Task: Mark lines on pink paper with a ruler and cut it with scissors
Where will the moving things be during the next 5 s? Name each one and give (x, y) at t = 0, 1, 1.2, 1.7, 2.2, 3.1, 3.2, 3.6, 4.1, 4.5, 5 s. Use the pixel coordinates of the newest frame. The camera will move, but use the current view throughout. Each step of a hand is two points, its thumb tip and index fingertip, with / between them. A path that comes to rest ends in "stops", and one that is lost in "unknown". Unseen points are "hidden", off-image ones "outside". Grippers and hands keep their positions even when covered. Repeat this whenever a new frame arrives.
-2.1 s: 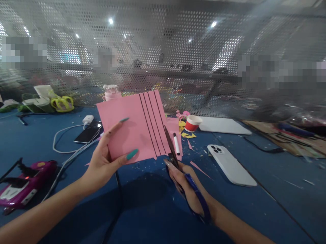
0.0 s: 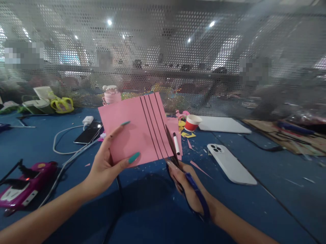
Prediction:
pink paper sheet with black lines: (136, 130) (137, 132) (137, 132) (136, 132) (137, 132) (140, 135) (140, 135) (140, 135) (140, 135) (140, 135) (136, 135)
left hand: (134, 156)/(124, 125) (135, 157)/(124, 126) (135, 157)/(124, 126) (135, 157)/(124, 126) (135, 157)/(124, 125) (136, 160)/(127, 130) (136, 160)/(127, 130) (136, 160)/(127, 129) (136, 159)/(127, 129) (137, 160)/(128, 130) (132, 155)/(131, 137)

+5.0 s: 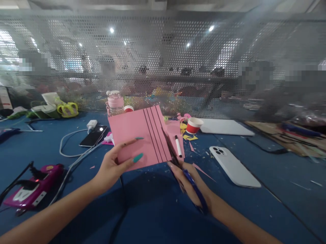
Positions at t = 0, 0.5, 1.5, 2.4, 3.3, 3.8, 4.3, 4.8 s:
pink paper sheet with black lines: (140, 138) (123, 127) (134, 134) (137, 139) stops
blue-handled scissors: (180, 169) (175, 164) stops
left hand: (136, 157)/(135, 140) (124, 142)/(120, 129) (132, 151)/(130, 136) (137, 156)/(134, 140) stops
right hand: (167, 161)/(175, 174) (162, 160)/(174, 175) (161, 160)/(169, 170) (159, 158)/(165, 166) (164, 161)/(164, 158) (162, 160)/(165, 166) stops

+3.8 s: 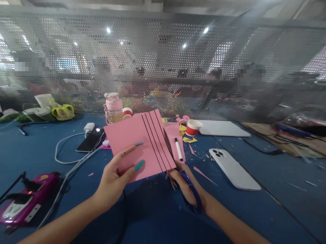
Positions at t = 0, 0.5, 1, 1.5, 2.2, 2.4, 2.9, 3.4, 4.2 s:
left hand: (141, 163)/(136, 146) (140, 164)/(136, 146) (140, 164)/(136, 146) (140, 165)/(137, 147) (140, 165)/(138, 147) (140, 165)/(138, 147) (141, 165)/(138, 147) (133, 158)/(132, 143) (139, 166)/(138, 148)
right hand: (165, 167)/(168, 173) (167, 167)/(167, 173) (167, 168)/(169, 174) (168, 168)/(167, 171) (169, 168)/(164, 161) (169, 168)/(164, 161) (167, 168)/(164, 166) (164, 164)/(168, 180) (166, 164)/(170, 173)

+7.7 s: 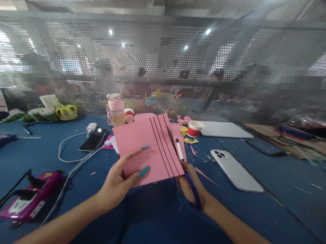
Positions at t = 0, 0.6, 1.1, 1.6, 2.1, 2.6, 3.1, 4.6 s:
pink paper sheet with black lines: (148, 150) (151, 154) (153, 155) (153, 156) (154, 156) (155, 157) (155, 158) (153, 166)
left hand: (142, 170)/(141, 150) (143, 173)/(145, 153) (144, 176)/(145, 155) (145, 177)/(146, 155) (145, 176)/(146, 155) (145, 178)/(146, 157) (145, 178)/(146, 157) (143, 172)/(143, 158)

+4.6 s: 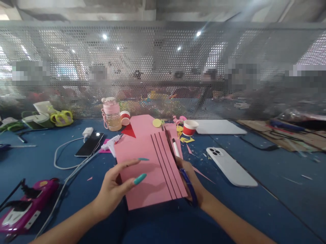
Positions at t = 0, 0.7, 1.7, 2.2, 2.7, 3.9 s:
pink paper sheet with black lines: (149, 169) (128, 153) (135, 163) (136, 171) (137, 171) (132, 160)
blue-handled scissors: hidden (185, 159) (180, 165) (183, 161) (191, 158) (178, 167)
left hand: (139, 175)/(138, 161) (118, 149)/(117, 140) (121, 156)/(121, 145) (130, 156)/(127, 144) (131, 157)/(130, 146) (123, 151)/(121, 142)

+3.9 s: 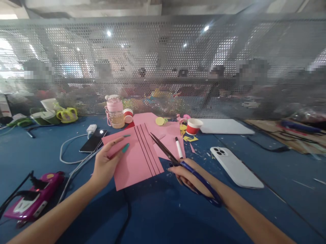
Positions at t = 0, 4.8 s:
pink paper sheet with black lines: (133, 156) (148, 175)
left hand: (125, 147)/(123, 138) (136, 161)/(135, 149)

